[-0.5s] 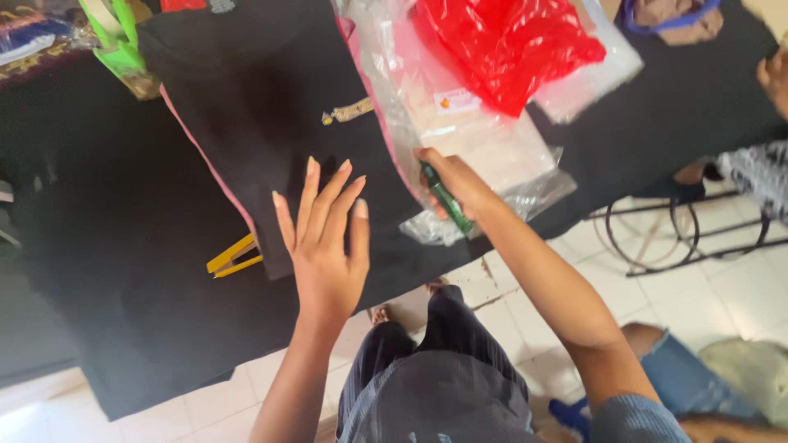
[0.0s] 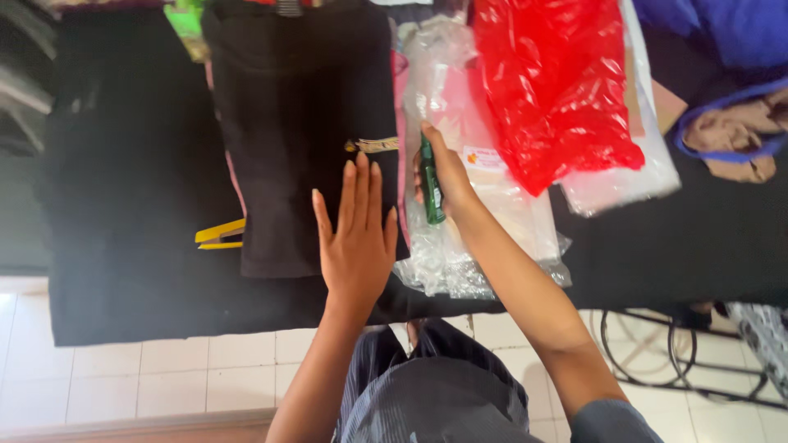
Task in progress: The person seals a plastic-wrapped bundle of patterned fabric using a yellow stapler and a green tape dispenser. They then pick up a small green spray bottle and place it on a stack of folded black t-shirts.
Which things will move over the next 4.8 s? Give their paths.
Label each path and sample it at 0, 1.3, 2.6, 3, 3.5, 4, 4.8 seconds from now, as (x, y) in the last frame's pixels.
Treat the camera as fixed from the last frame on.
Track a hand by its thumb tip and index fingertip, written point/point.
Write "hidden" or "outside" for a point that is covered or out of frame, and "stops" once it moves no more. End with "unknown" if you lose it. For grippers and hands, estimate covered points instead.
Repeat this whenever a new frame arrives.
small green spray bottle: (431, 182) (317, 120) (250, 49) stops
yellow stapler: (222, 235) (222, 235) (222, 235) (317, 232) (254, 139) stops
stack of folded t-shirts: (305, 135) (305, 135) (305, 135) (305, 135) (305, 135) (305, 135) (381, 150)
left hand: (390, 208)/(370, 165) (210, 264)/(198, 228) (206, 268)/(200, 222) (227, 253)/(221, 219) (239, 234)/(225, 207) (324, 238)/(326, 212) (317, 204)/(324, 214)
right hand: (428, 125)/(419, 167) (212, 82)/(243, 118) (186, 217)/(200, 199) (283, 245)/(296, 224) (248, 237)/(252, 199) (420, 285)/(419, 270) (459, 247)/(445, 234)

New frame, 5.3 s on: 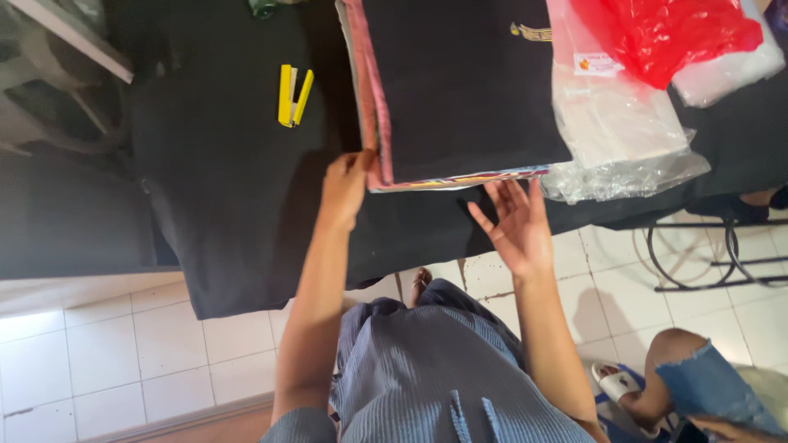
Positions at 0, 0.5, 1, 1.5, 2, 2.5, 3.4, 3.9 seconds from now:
stack of folded t-shirts: (458, 74) (447, 83) (422, 82) (409, 108) (416, 143) (400, 136) (254, 96) (216, 117)
left hand: (368, 152)/(371, 155) (342, 147)/(348, 162) (330, 92)/(345, 112) (339, 147)/(337, 148) (328, 159)/(341, 170) (322, 149)/(348, 166) (187, 141)/(211, 130) (119, 119)/(83, 75)
right hand: (539, 183)/(501, 174) (540, 196)/(512, 185) (511, 128)/(486, 116) (493, 164)/(483, 158) (489, 183)/(479, 175) (480, 179)/(470, 170) (346, 104)/(335, 105) (322, 79)/(330, 26)

